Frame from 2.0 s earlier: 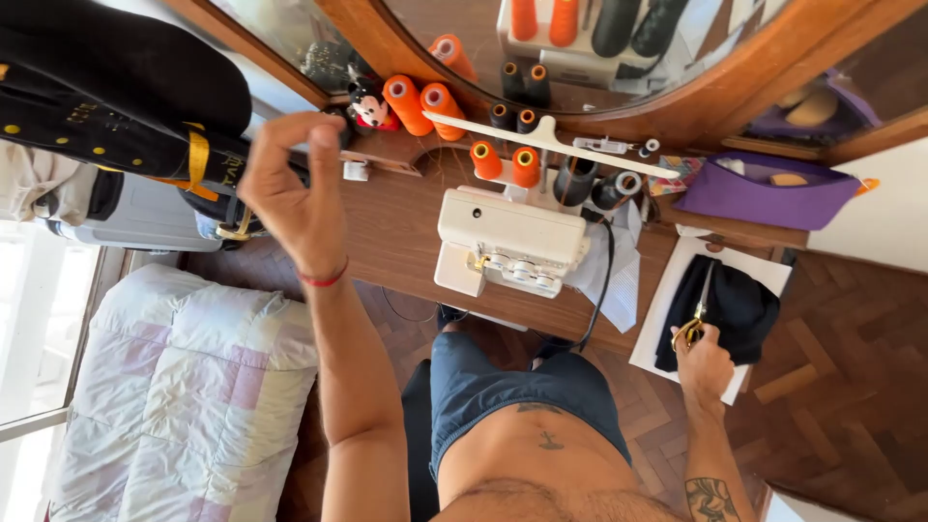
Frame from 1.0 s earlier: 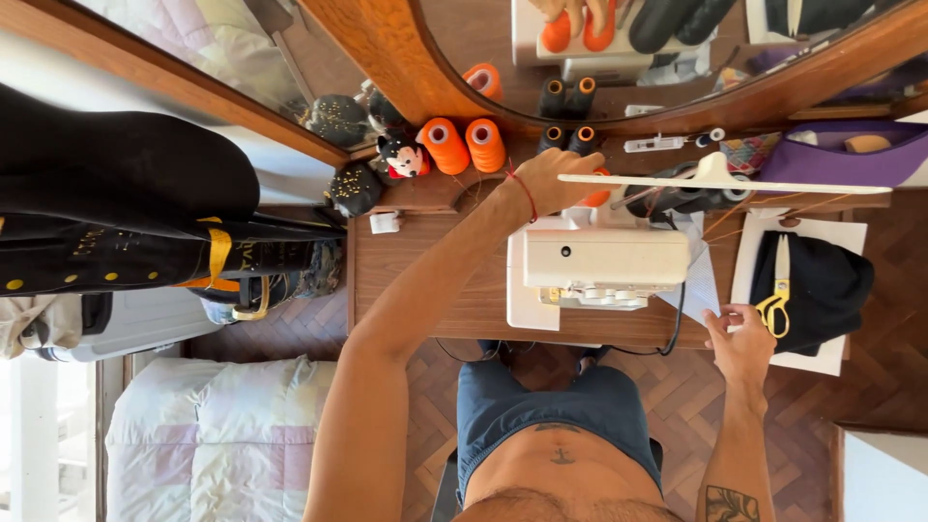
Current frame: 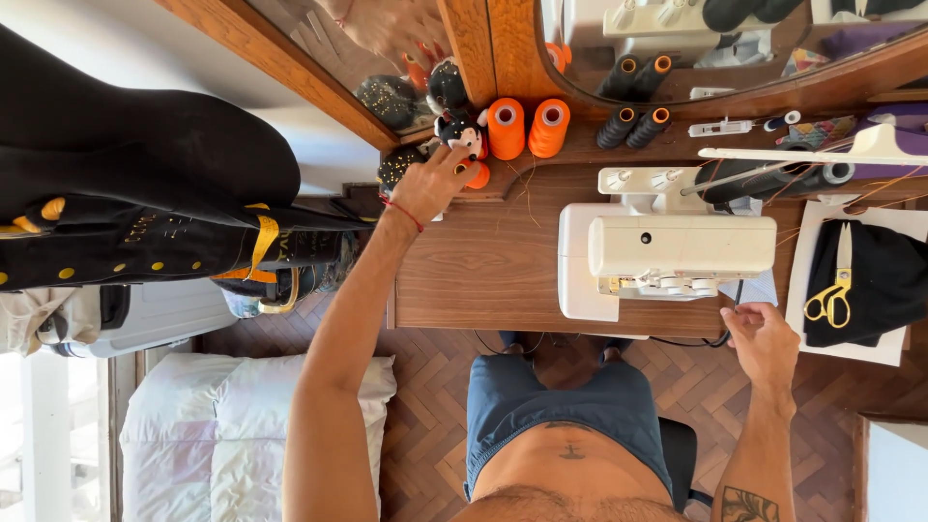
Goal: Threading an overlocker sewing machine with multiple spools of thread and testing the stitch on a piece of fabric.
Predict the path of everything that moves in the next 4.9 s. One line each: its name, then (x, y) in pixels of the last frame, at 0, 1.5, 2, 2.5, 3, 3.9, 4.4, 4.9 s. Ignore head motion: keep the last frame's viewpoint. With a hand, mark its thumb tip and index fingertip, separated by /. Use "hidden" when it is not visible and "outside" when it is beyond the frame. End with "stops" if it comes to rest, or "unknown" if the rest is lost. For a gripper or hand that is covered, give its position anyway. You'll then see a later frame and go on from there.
small black thread spool with orange core: (648, 128) (648, 128) (647, 123) (674, 105) (581, 239) (631, 262) (600, 298) (602, 199)
left hand: (451, 169)/(470, 165) (527, 185)/(515, 165) (639, 125)/(667, 116) (654, 117)/(685, 87) (592, 233)/(564, 190) (598, 271)/(595, 229) (563, 300)/(564, 226) (599, 208)/(584, 156)
right hand: (724, 309)/(735, 312) (674, 346)/(691, 350) (601, 334)/(632, 283) (634, 343)/(642, 297) (642, 331)/(660, 285) (667, 311)/(691, 255) (693, 289)/(690, 282) (687, 311)/(684, 305)

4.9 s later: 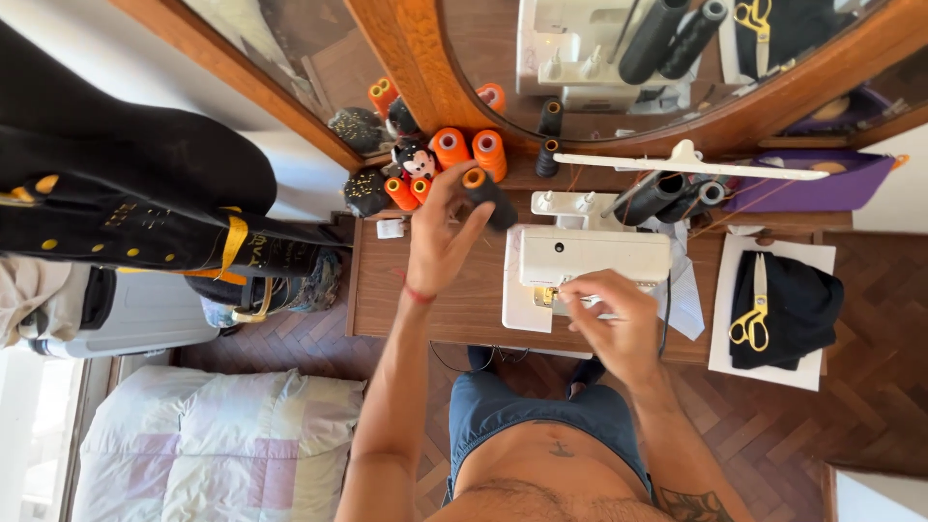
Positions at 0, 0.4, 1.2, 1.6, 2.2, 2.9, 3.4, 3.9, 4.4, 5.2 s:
small black thread spool with orange core: (490, 199) (580, 180) (591, 194) stops
left hand: (487, 205)/(473, 163) (578, 181)/(587, 144) (546, 215)/(545, 233) (583, 205)/(580, 204) (622, 189)/(618, 186) (626, 191)/(625, 192) (531, 285)/(524, 296) (665, 251)/(700, 201) (645, 234)/(661, 217) (648, 220)/(653, 214)
right hand: (566, 298)/(562, 292) (528, 262)/(523, 267) (562, 239)/(559, 231) (567, 250)/(576, 243) (607, 212)/(618, 193) (616, 208)/(615, 207) (640, 233)/(634, 235) (678, 244)/(670, 242) (703, 223)/(692, 223) (668, 221)/(654, 221)

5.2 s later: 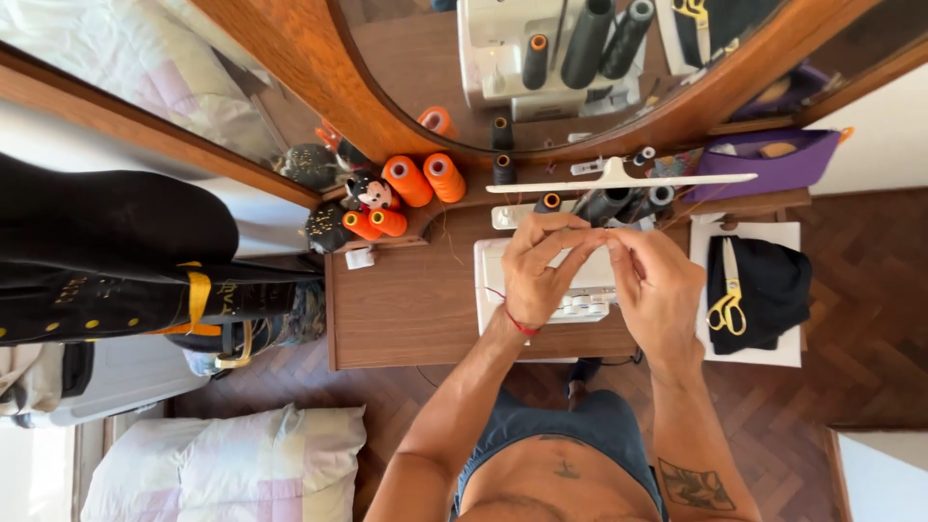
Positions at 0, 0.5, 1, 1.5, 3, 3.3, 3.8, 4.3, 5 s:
left hand: (596, 238)/(598, 233) (593, 242)/(601, 243) (576, 228)/(577, 230) (577, 230)/(577, 228) (575, 235)/(579, 227) (573, 232)/(577, 225) (570, 231)/(574, 230) (577, 227)/(584, 226) (505, 250)/(502, 252)
right hand: (615, 237)/(602, 238) (616, 242)/(610, 243) (593, 234)/(625, 203) (592, 227)/(581, 222) (606, 224)/(602, 219) (636, 215)/(634, 214) (647, 215)/(646, 220) (648, 223)/(646, 224) (636, 249)/(642, 245)

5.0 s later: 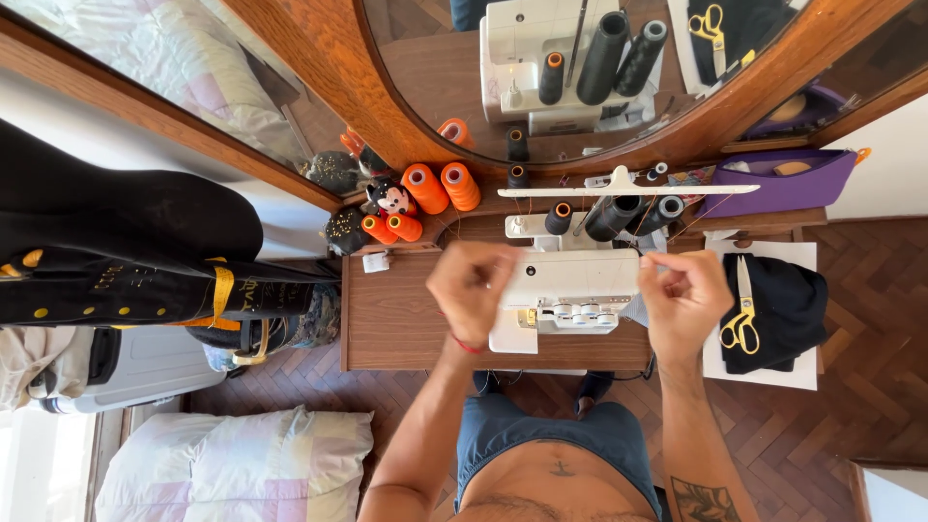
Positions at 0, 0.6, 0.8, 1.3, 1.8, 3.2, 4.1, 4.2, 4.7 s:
small black thread spool: (518, 178) (514, 177) (512, 173) (458, 210) (434, 296) (512, 215) stops
left hand: (515, 250)/(513, 252) (503, 194)/(519, 164) (515, 192)/(523, 165) (459, 227)/(428, 210) (426, 300)/(401, 228) (523, 233)/(516, 199) (490, 217)/(487, 214) (499, 221)/(488, 217) (514, 244)/(506, 227)
right hand: (646, 256)/(651, 251) (599, 314)/(606, 308) (606, 315)/(610, 311) (517, 308)/(522, 300) (466, 311)/(463, 260) (540, 287)/(543, 284) (549, 304)/(557, 305) (553, 308)/(562, 310) (562, 295)/(559, 278)

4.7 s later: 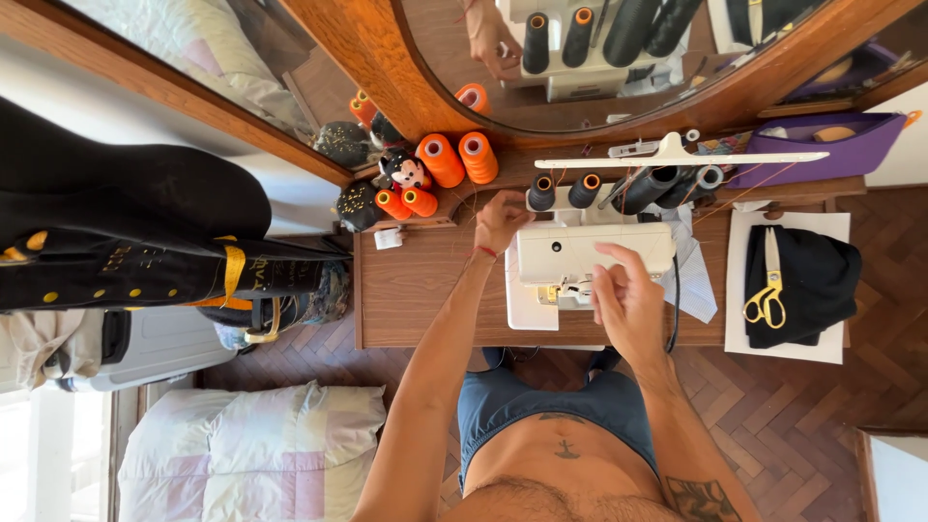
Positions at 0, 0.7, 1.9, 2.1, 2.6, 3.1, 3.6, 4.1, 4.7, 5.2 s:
left hand: (535, 217)/(527, 199) (518, 205)/(515, 193) (549, 211)/(543, 177) (542, 210)/(537, 185) (468, 233)/(468, 227) (368, 251)/(364, 246) (405, 227)/(400, 220) (486, 201)/(490, 193) (498, 178)/(496, 173) (522, 181)/(529, 170)
right hand: (599, 271)/(595, 253) (551, 196)/(546, 195) (546, 203)/(543, 203) (549, 201)/(545, 201) (560, 193)/(557, 194) (567, 193)/(565, 194) (563, 193)/(563, 194) (562, 193)/(558, 194) (561, 195)/(557, 196) (586, 198)/(577, 200)

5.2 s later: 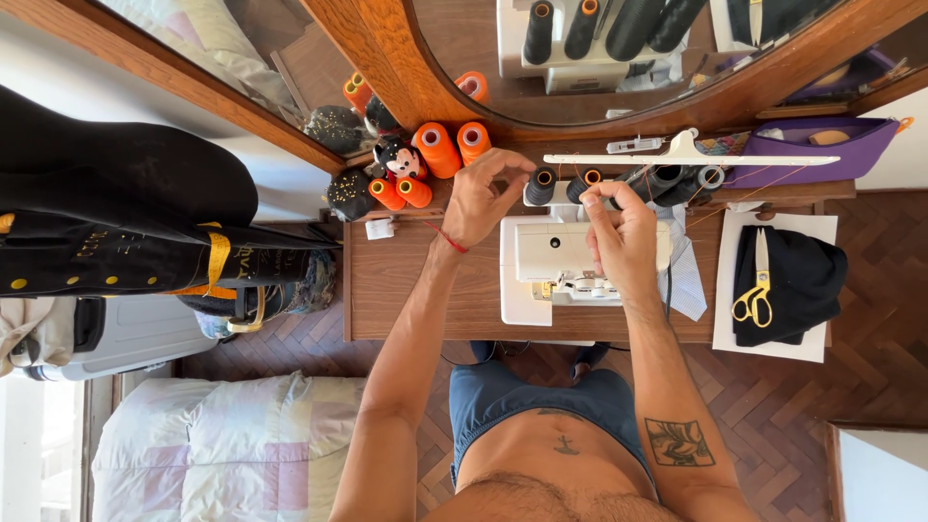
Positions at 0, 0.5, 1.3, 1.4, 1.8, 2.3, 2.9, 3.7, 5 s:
left hand: (526, 177)/(533, 166) (539, 186)/(547, 183) (555, 196)/(557, 193) (559, 197)/(561, 194) (544, 183)/(546, 180) (538, 189)/(543, 189) (561, 192)/(566, 190) (572, 196)/(574, 189) (572, 199)/(574, 192)

